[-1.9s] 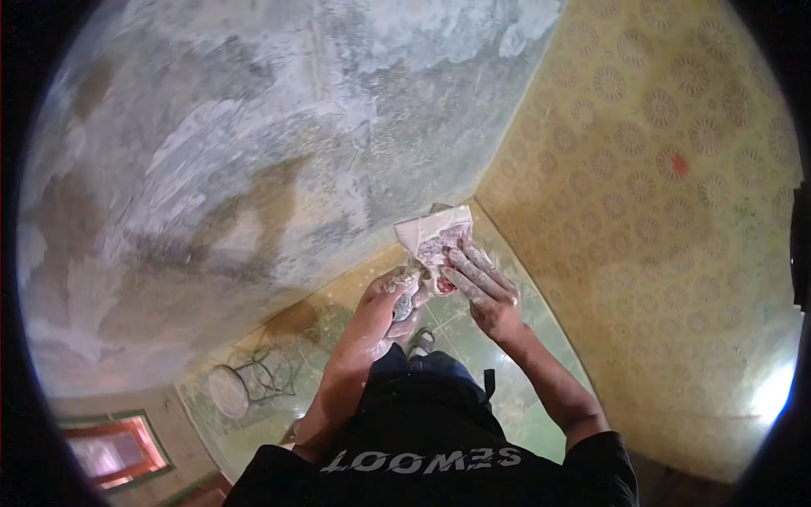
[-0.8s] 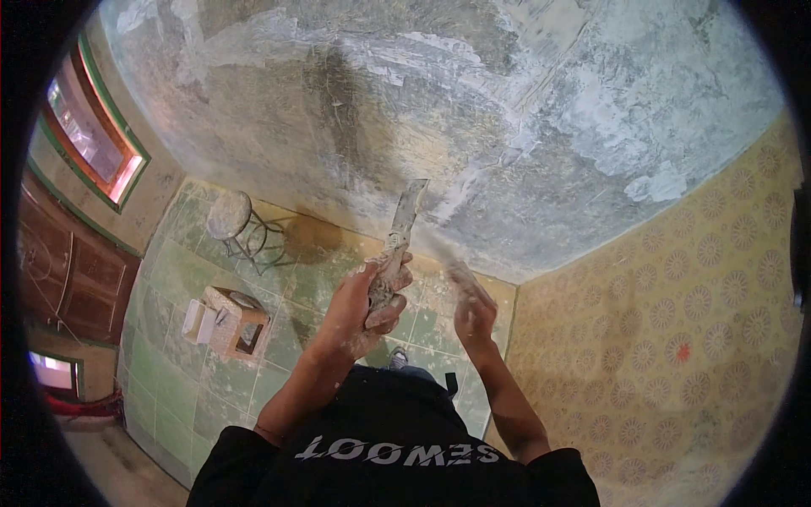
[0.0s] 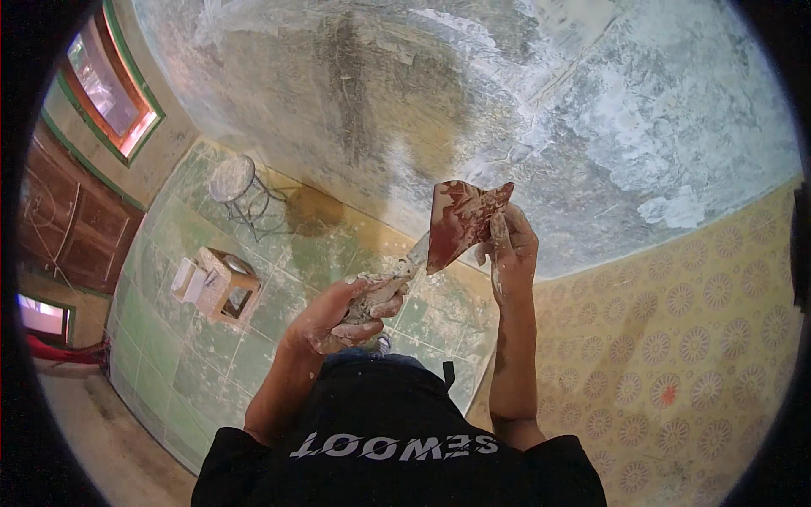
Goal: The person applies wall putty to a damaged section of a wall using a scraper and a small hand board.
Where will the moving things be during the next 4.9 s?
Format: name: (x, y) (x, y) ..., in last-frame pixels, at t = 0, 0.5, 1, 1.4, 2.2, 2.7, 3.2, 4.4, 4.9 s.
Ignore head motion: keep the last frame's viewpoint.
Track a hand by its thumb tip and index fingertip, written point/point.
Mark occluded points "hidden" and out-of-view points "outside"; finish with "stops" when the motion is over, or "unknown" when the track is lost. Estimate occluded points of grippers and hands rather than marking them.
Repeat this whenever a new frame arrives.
narrow metal putty knife: (400, 274) (367, 252) (405, 268) (405, 272) (376, 184) (377, 106) (453, 142) (454, 136) (463, 126)
wide red plastic scraper: (464, 221) (475, 244) (492, 240) (455, 263) (433, 208) (480, 159) (489, 176) (514, 144) (522, 132)
left hand: (369, 269)/(402, 286) (337, 265)/(368, 271) (386, 294)/(396, 290) (395, 286)/(399, 291) (367, 187)/(371, 197) (370, 103)/(372, 110) (450, 141)/(448, 144) (458, 139)/(457, 140) (466, 127)/(463, 130)
right hand: (499, 217)/(490, 203) (506, 248)/(502, 252) (530, 234)/(525, 221) (487, 254)/(485, 246) (447, 212)/(441, 206) (491, 176)/(486, 171) (487, 178)/(487, 177) (510, 138)/(511, 143) (518, 126)/(521, 134)

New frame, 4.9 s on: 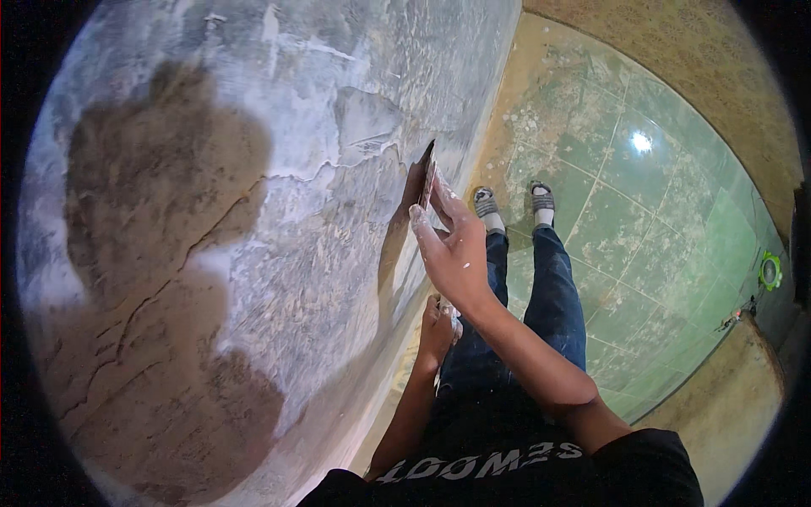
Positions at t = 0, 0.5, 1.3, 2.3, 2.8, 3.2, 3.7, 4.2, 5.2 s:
narrow metal putty knife: (446, 308) (450, 308) (456, 307) (454, 296) (452, 309) (456, 326) (423, 345) (375, 434) hidden
wide red plastic scraper: (428, 177) (426, 214) (462, 186) (477, 179) (460, 186) (454, 188) (386, 240) (211, 487) hidden
left hand: (448, 301)/(454, 298) (454, 306)/(458, 306) (457, 309)/(459, 314) (457, 312)/(461, 307) (453, 312)/(457, 313) (460, 309)/(464, 304) (423, 353)/(429, 349) (373, 448)/(385, 432) unknown
right hand: (419, 211)/(434, 177) (425, 285)/(434, 271) (455, 217)/(463, 217) (479, 202)/(481, 194) (450, 213)/(454, 208) (446, 231)/(451, 224) (375, 287)/(398, 233) (205, 494)/(194, 469) unknown

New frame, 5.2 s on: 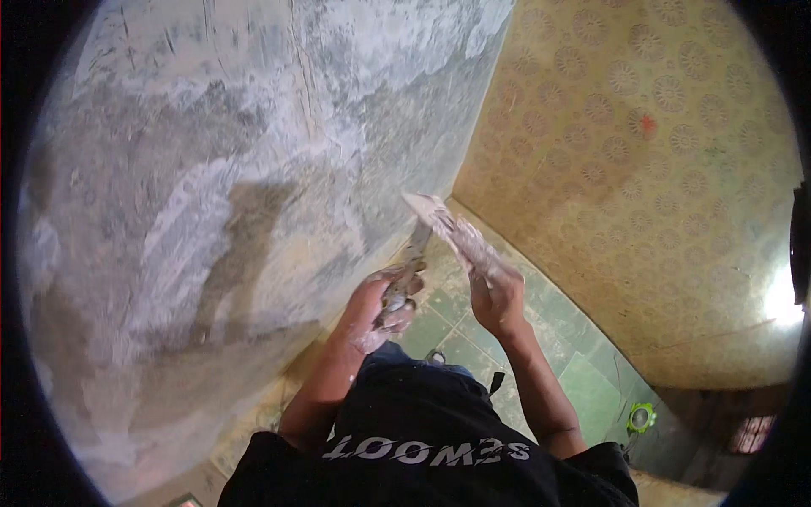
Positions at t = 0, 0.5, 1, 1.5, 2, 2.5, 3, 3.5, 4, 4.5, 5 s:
narrow metal putty knife: (409, 260) (522, 320) (508, 342) (403, 331) (354, 266) (335, 235) (330, 235) (326, 235) (334, 231) (332, 235) (324, 236)
wide red plastic scraper: (440, 221) (567, 293) (553, 323) (505, 243) (390, 208) (377, 189) (369, 185) (360, 175) (379, 192) (367, 191) (353, 181)
left hand: (392, 269)/(418, 268) (513, 341)/(519, 331) (495, 371)/(495, 346) (412, 352)/(403, 342) (350, 278)/(350, 272) (330, 244)/(331, 239) (323, 243)/(323, 238) stops
right hand: (479, 260)/(464, 236) (577, 314)/(575, 295) (586, 313)/(567, 302) (524, 259)/(514, 250) (390, 216)/(389, 214) (376, 195)/(375, 194) (366, 192)/(366, 194) (352, 181)/(355, 183) (375, 196)/(376, 199) (361, 196)/(363, 199) (350, 190)/(353, 192)

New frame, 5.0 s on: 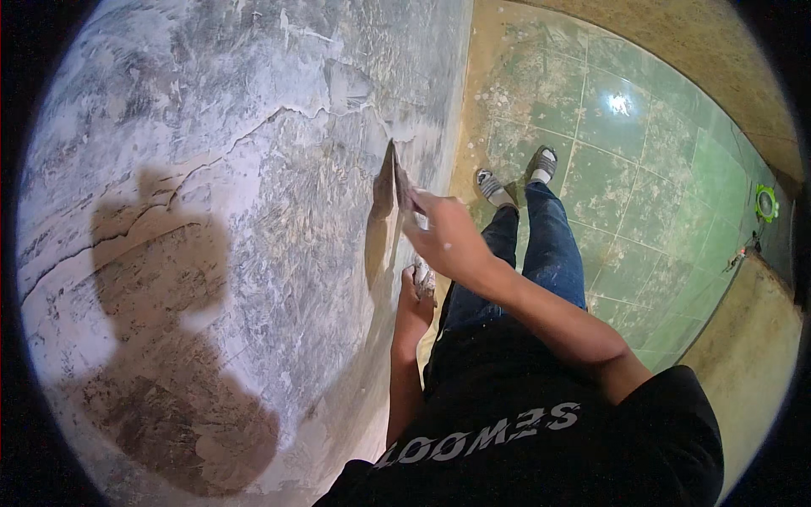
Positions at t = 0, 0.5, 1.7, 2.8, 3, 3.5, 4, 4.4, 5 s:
narrow metal putty knife: (422, 270) (436, 248) (447, 212) (417, 264) (410, 274) (393, 303) (385, 325) (397, 345) hidden
wide red plastic scraper: (400, 184) (475, 138) (452, 121) (419, 148) (406, 155) (368, 199) (314, 268) (311, 487) hidden
left hand: (427, 283)/(421, 267) (439, 275)/(432, 264) (454, 229)/(450, 222) (424, 294)/(418, 278) (416, 305)/(408, 288) (401, 335)/(393, 314) (391, 347)/(388, 332) (401, 372)/(404, 354) (688, 503)/(723, 463)
right hand: (412, 212)/(418, 206) (470, 148)/(471, 149) (455, 129)/(454, 129) (424, 158)/(424, 158) (413, 167)/(412, 167) (377, 212)/(373, 210) (324, 285)/(321, 272) outside unknown

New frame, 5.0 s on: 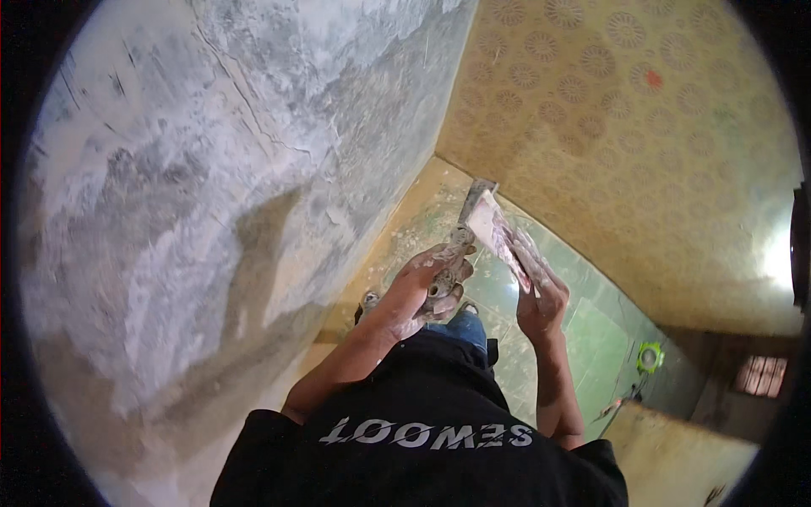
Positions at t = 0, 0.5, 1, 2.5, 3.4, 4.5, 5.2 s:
narrow metal putty knife: (461, 238) (628, 294) (653, 332) (548, 431) (373, 367) (254, 305) (240, 311)
wide red plastic scraper: (495, 233) (645, 265) (647, 296) (588, 370) (417, 297) (292, 249) (266, 250)
left hand: (442, 254)/(464, 251) (627, 305)/(632, 296) (654, 347)/(652, 334) (550, 448)/(546, 431) (376, 379)/(385, 375) (251, 318)/(259, 311) (238, 323)/(245, 319)
right hand: (522, 270)/(511, 249) (658, 283)/(657, 271) (660, 300)/(655, 298) (613, 353)/(602, 340) (444, 291)/(433, 285) (294, 253)/(295, 242) (273, 254)/(271, 247)

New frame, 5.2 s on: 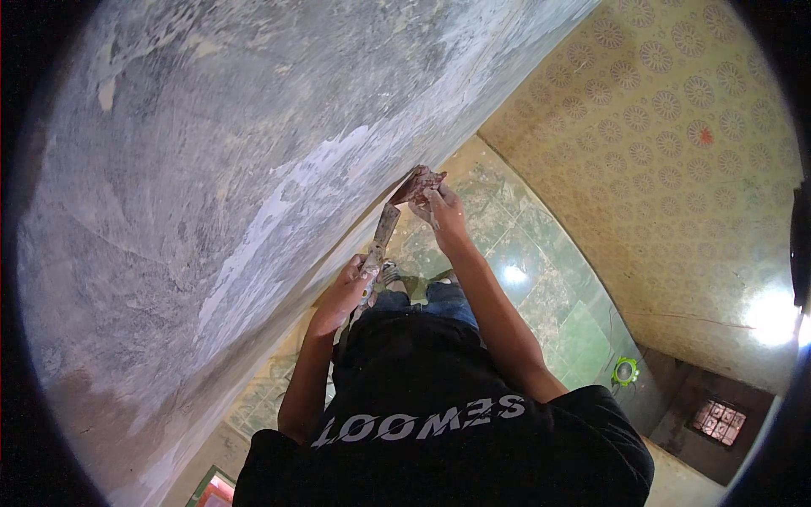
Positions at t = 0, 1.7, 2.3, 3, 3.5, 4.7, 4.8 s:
narrow metal putty knife: (376, 255) (403, 235) (434, 227) (417, 227) (453, 222) (653, 260) (654, 261)
wide red plastic scraper: (418, 186) (457, 151) (463, 184) (468, 147) (527, 176) (674, 224) (669, 229)
left hand: (375, 270)/(379, 265) (398, 253)/(405, 248) (432, 242)/(434, 241) (408, 248)/(415, 242) (444, 235)/(452, 227) (648, 274)/(645, 265) (649, 274)/(645, 265)
right hand: (430, 193)/(424, 184) (465, 149)/(458, 149) (467, 183)/(462, 185) (473, 143)/(466, 144) (555, 220)/(547, 196) (691, 224)/(682, 219) (685, 226)/(677, 223)

